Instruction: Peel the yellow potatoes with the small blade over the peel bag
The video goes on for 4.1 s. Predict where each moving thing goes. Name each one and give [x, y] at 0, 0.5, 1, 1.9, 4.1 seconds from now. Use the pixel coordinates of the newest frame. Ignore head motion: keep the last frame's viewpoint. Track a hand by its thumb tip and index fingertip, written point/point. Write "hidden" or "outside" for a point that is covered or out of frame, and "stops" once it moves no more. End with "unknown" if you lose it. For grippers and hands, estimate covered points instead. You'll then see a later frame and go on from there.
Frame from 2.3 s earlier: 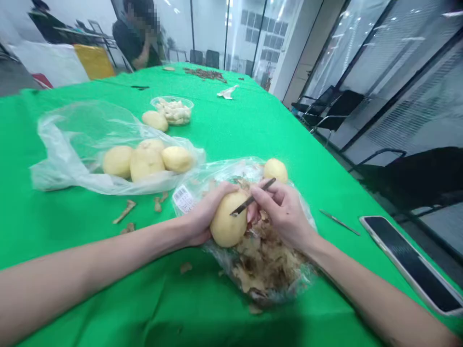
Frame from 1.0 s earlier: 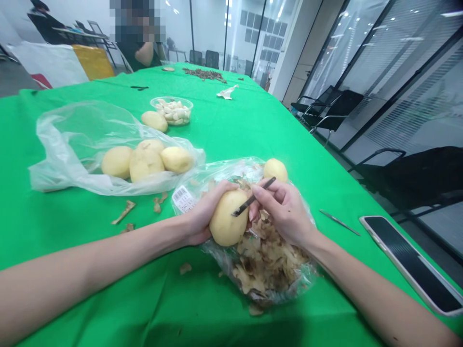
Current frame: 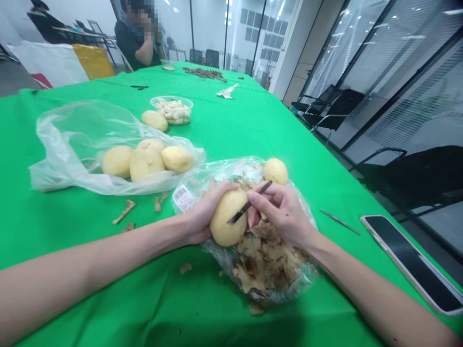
left hand: [241, 185]/[246, 218] [241, 186]/[246, 219] [239, 185]/[244, 207] [238, 186]/[245, 207] [240, 185]/[246, 212]
right hand: [246, 193]/[250, 205] [245, 197]/[249, 210] [239, 204]/[250, 221] [239, 208]/[251, 227] [238, 213]/[248, 230]

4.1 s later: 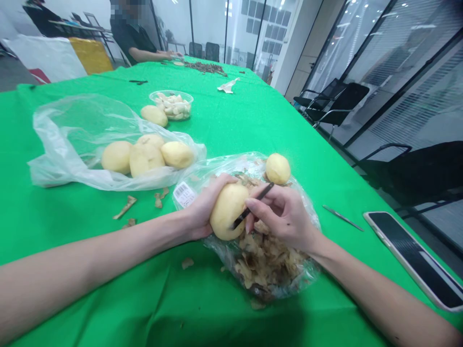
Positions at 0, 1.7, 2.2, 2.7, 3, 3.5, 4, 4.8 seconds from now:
small dark blade: [252, 206] [254, 209] [250, 214] [260, 198] [258, 192] [252, 200] [249, 203] [250, 206]
left hand: [241, 181]/[247, 208] [235, 180]/[247, 199] [236, 179]/[247, 201] [236, 176]/[249, 197] [236, 177]/[249, 203] [235, 178]/[248, 200] [235, 178]/[247, 200] [234, 178]/[247, 195]
right hand: [240, 209]/[250, 226] [246, 209]/[253, 227] [241, 216]/[250, 229] [255, 193]/[255, 206] [254, 186]/[253, 199] [248, 195]/[249, 203] [243, 200]/[247, 219] [243, 203]/[250, 224]

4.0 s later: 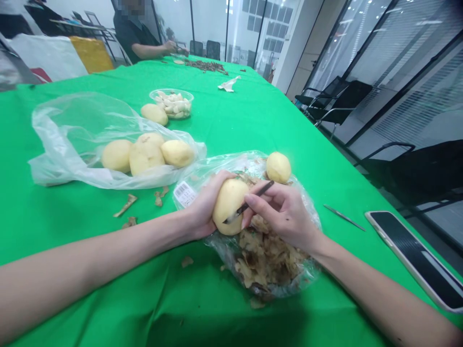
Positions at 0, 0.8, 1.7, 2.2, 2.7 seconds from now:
large yellow potato: [231, 206] [232, 205] [231, 206] [230, 208] [236, 197]
small dark blade: [249, 202] [250, 205] [291, 168] [272, 180] [290, 162]
left hand: [235, 177]/[247, 199] [235, 177]/[247, 194] [236, 175]/[261, 190] [236, 177]/[252, 189] [237, 167]/[260, 176]
right hand: [243, 199]/[246, 218] [243, 202]/[250, 223] [295, 157]/[285, 172] [277, 166]/[269, 185] [293, 159]/[280, 167]

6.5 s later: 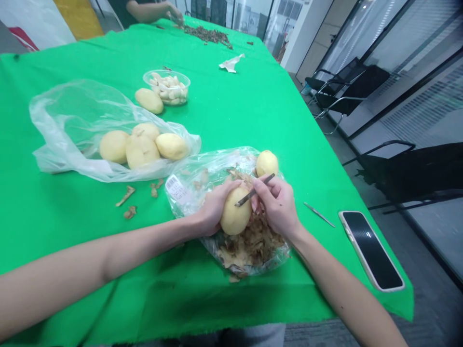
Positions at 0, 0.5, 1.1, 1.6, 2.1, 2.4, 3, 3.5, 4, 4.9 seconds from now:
small dark blade: [255, 190] [252, 193] [252, 193] [249, 197] [253, 196] [249, 199] [251, 198] [251, 198] [245, 206] [282, 173]
right hand: [252, 179]/[254, 192] [248, 183]/[252, 197] [247, 183]/[252, 198] [244, 187]/[248, 200] [247, 186]/[252, 199] [242, 192]/[248, 204] [245, 191]/[249, 203] [244, 193]/[249, 204] [238, 202]/[247, 215] [279, 169]/[272, 177]

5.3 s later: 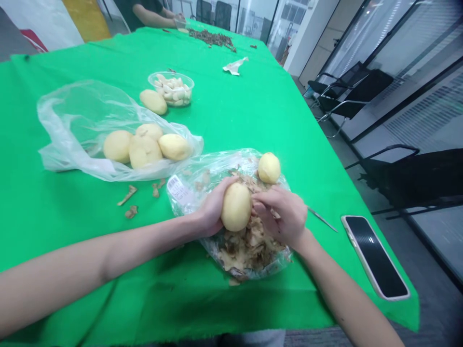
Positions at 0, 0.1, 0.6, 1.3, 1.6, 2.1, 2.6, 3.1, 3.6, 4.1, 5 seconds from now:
large yellow potato: [237, 207] [236, 207] [235, 207] [233, 206] [229, 201] [229, 202] [229, 201] [228, 200] [230, 202] [241, 204] [235, 203]
small dark blade: [266, 200] [267, 200] [269, 180] [268, 180] [262, 189] [263, 183] [266, 187] [256, 197] [265, 178] [275, 174] [263, 182]
left hand: [238, 177]/[243, 191] [238, 178]/[247, 193] [240, 177]/[251, 195] [236, 173]/[250, 193] [232, 172]/[248, 188] [233, 174]/[247, 190] [232, 174]/[247, 189] [230, 173]/[247, 189] [233, 174]/[249, 189] [241, 178]/[259, 182] [243, 177]/[251, 192]
right hand: [257, 204]/[248, 206] [268, 204]/[256, 205] [273, 170]/[266, 183] [277, 174]/[255, 181] [264, 182]/[255, 189] [266, 179]/[262, 185] [268, 182]/[260, 191] [257, 190]/[249, 198] [270, 173]/[260, 177] [279, 166]/[271, 172] [268, 173]/[262, 183]

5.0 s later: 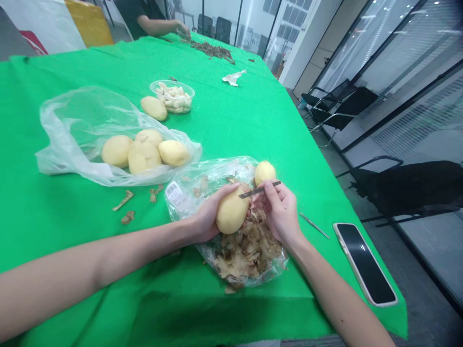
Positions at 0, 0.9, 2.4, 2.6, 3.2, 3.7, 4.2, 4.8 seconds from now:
small dark blade: [260, 190] [257, 192] [257, 196] [256, 198] [262, 192] [261, 192] [257, 195] [254, 199]
left hand: [241, 184]/[249, 199] [240, 185]/[248, 201] [244, 188]/[249, 204] [246, 189]/[251, 207] [242, 185]/[251, 202] [243, 186]/[253, 202] [243, 186]/[251, 206] [246, 188]/[251, 213]
right hand: [265, 181]/[259, 191] [260, 184]/[256, 192] [259, 187]/[256, 196] [258, 188]/[255, 198] [265, 183]/[262, 194] [264, 183]/[262, 194] [261, 186]/[257, 197] [256, 190]/[253, 201]

